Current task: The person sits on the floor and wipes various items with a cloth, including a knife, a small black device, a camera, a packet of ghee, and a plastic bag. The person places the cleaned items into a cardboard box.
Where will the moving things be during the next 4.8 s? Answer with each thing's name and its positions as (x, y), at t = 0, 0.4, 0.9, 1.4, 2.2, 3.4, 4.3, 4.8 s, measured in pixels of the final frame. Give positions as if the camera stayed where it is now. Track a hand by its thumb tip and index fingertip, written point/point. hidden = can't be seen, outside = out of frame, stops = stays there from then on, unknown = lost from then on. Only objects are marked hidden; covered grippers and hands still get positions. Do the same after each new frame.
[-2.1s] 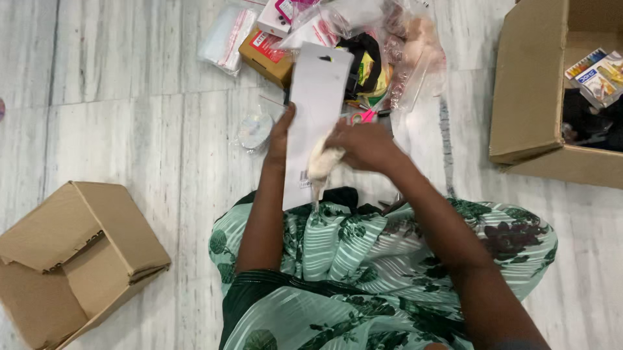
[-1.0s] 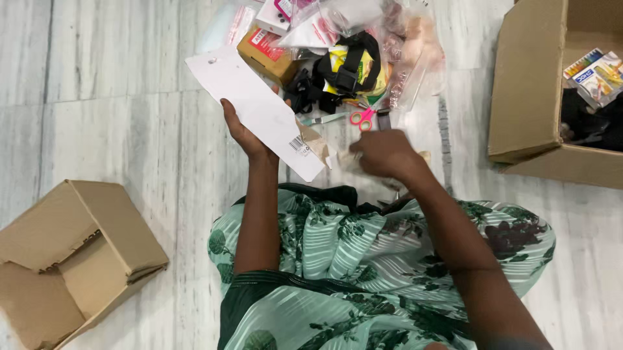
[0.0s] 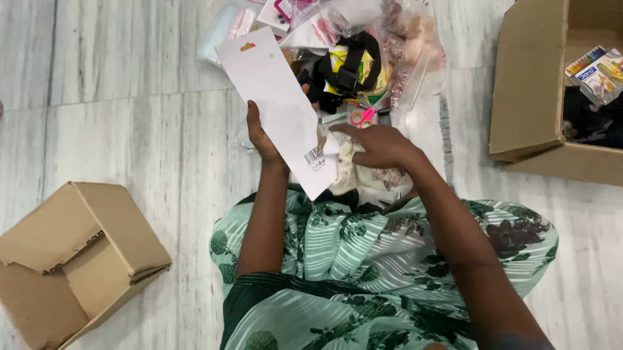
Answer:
white packaging card with barcode: (279, 110) (277, 111) (290, 112) (356, 156) (315, 98) (620, 72) stops
cream floral cloth: (358, 173) (359, 173) (363, 150) (366, 137) (380, 180) (377, 166) (339, 86) (367, 72)
clear zip bag with round pin wheel: (243, 139) (243, 139) (243, 139) (243, 139) (243, 139) (252, 123) (305, 119) (372, 113)
left hand: (246, 102)/(279, 76) (246, 100)/(284, 75) (260, 101)/(298, 81) (349, 141)/(369, 137) (295, 107)/(308, 93) (279, 139)/(249, 126) (325, 111)/(337, 100) (345, 121)/(357, 118)
right hand: (355, 161)/(331, 129) (355, 168)/(331, 147) (375, 146)/(366, 122) (363, 116)/(371, 93) (344, 126)/(338, 124) (345, 166)/(338, 156) (327, 123)/(335, 89) (381, 95)/(385, 75)

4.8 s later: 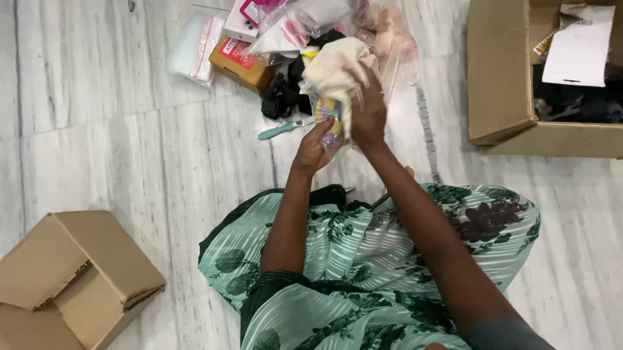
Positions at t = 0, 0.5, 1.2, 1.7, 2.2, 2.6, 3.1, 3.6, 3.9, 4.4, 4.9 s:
cream floral cloth: (337, 73) (348, 108) (327, 102) (368, 80) (319, 104) (346, 179) (351, 171) (351, 171) (351, 171) (351, 171) (354, 160)
clear zip bag with round pin wheel: (329, 122) (332, 115) (292, 98) (327, 112) (294, 95) (286, 112) (313, 109) (539, 43) stops
knife with teal handle: (291, 126) (291, 126) (291, 126) (291, 126) (291, 126) (291, 126) (291, 126) (291, 126) (291, 126) (287, 153) (289, 133)
small black rectangular device: (365, 122) (365, 122) (365, 122) (365, 122) (365, 122) (365, 122) (365, 122) (365, 122) (365, 122) (377, 117) (373, 120)
left hand: (323, 123)/(335, 118) (310, 102)/(300, 87) (301, 106)/(319, 93) (287, 106)/(315, 91) (295, 111)/(314, 103) (255, 106)/(273, 93) (293, 106)/(300, 96) (282, 101)/(284, 90) (289, 121)/(271, 105) (298, 143)/(292, 134) (301, 130)/(295, 121)
right hand: (353, 94)/(355, 74) (363, 89)/(348, 80) (318, 128)/(319, 104) (374, 77)/(392, 57) (311, 132)/(307, 111) (328, 166)/(323, 155) (335, 109)/(334, 97) (470, 60)/(463, 47) (388, 80)/(386, 68) (351, 140)/(354, 127) (340, 139)/(339, 118)

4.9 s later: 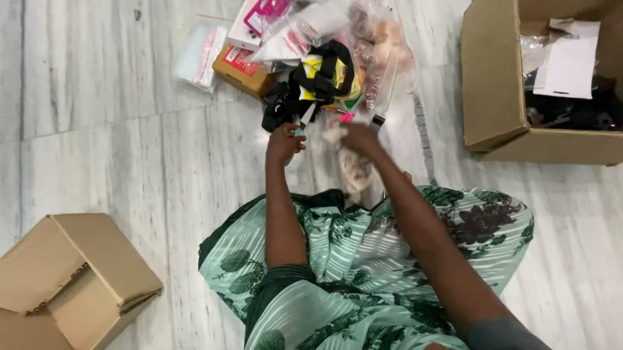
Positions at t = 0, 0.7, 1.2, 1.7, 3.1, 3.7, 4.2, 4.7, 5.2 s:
cream floral cloth: (354, 165) (348, 114) (432, 90) (346, 136) (346, 157) (327, 182) (346, 134) (346, 141) (388, 119)
knife with teal handle: (300, 129) (331, 186) (369, 142) (353, 139) (342, 129) (297, 140) (255, 140) (332, 165) (363, 139)
left hand: (303, 136)/(297, 127) (348, 159)/(352, 145) (365, 172)/(369, 169) (349, 162)/(357, 164) (324, 145)/(322, 142) (280, 132)/(280, 140) (266, 127)/(265, 125) (338, 151)/(338, 150) (358, 168)/(359, 173)
right hand: (341, 145)/(339, 124) (361, 139)/(362, 113) (463, 76)/(450, 70) (356, 146)/(352, 135) (342, 157)/(340, 159) (322, 184)/(324, 184) (348, 141)/(348, 123) (354, 142)/(349, 136) (412, 103)/(406, 99)

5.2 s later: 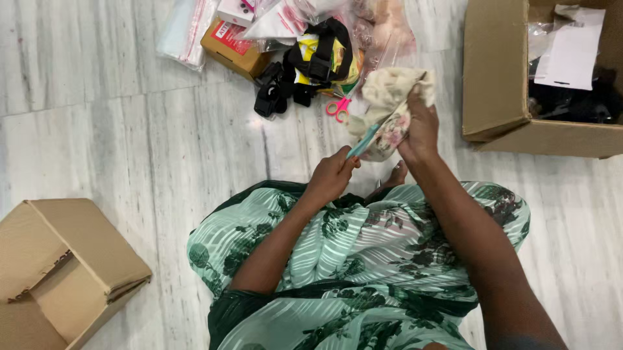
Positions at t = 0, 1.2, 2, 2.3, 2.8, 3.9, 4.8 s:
cream floral cloth: (390, 107) (361, 127) (347, 139) (348, 129) (330, 168) (357, 140) (372, 124)
knife with teal handle: (373, 131) (362, 129) (366, 115) (357, 117) (295, 132) (341, 142) (367, 115)
left hand: (356, 157)/(357, 162) (351, 157)/(352, 156) (347, 152)/(342, 155) (327, 134)/(320, 132) (282, 116)/(292, 116) (340, 134)/(333, 105) (352, 147)/(350, 144)
right hand: (415, 89)/(409, 85) (381, 108)/(372, 113) (349, 137)/(343, 131) (346, 136)/(343, 126) (326, 172)/(324, 167) (347, 141)/(343, 123) (369, 118)/(370, 103)

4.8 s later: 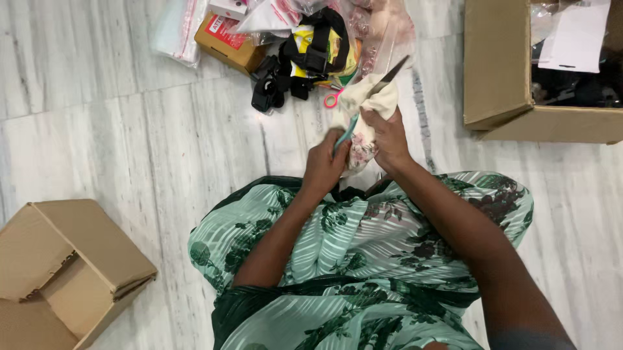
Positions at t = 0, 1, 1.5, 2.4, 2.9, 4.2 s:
cream floral cloth: (368, 117) (347, 124) (329, 160) (333, 153) (335, 162) (344, 137)
knife with teal handle: (363, 107) (361, 103) (323, 148) (318, 148) (270, 127) (330, 133)
left hand: (348, 140)/(346, 137) (343, 141)/(347, 148) (321, 124)/(322, 119) (312, 120)/(317, 119) (245, 107)/(254, 104) (319, 121)/(307, 111)
right hand: (365, 111)/(366, 95) (347, 128)/(343, 121) (326, 167)/(323, 159) (324, 158)/(322, 154) (328, 158)/(324, 150) (343, 149)/(337, 137)

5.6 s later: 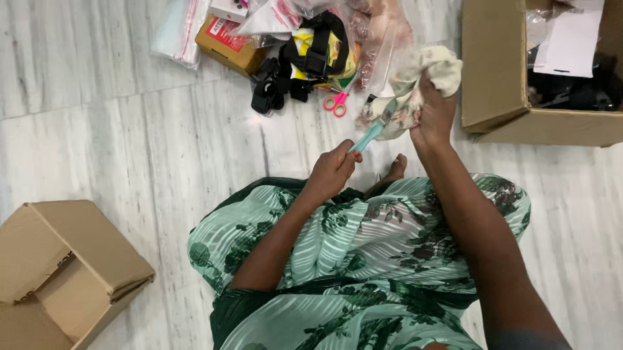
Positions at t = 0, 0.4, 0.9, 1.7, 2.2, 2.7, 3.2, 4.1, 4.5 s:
cream floral cloth: (417, 87) (421, 76) (358, 120) (326, 158) (350, 127) (361, 116) (442, 75) (351, 126) (330, 160)
knife with teal handle: (383, 121) (377, 113) (356, 109) (294, 130) (274, 125) (350, 140) (380, 136) (356, 112) (325, 152)
left hand: (356, 152)/(356, 160) (352, 147)/(356, 156) (346, 142)/(349, 152) (285, 112)/(298, 114) (279, 118)/(272, 106) (348, 148)/(351, 154) (365, 159)/(363, 173) (342, 140)/(332, 160) (313, 120)/(317, 119)
right hand: (425, 75)/(434, 63) (448, 73)/(433, 64) (353, 125)/(352, 119) (320, 165)/(316, 155) (358, 110)/(353, 107) (360, 119)/(362, 111) (469, 58)/(464, 51) (345, 129)/(341, 124) (324, 163)/(316, 153)

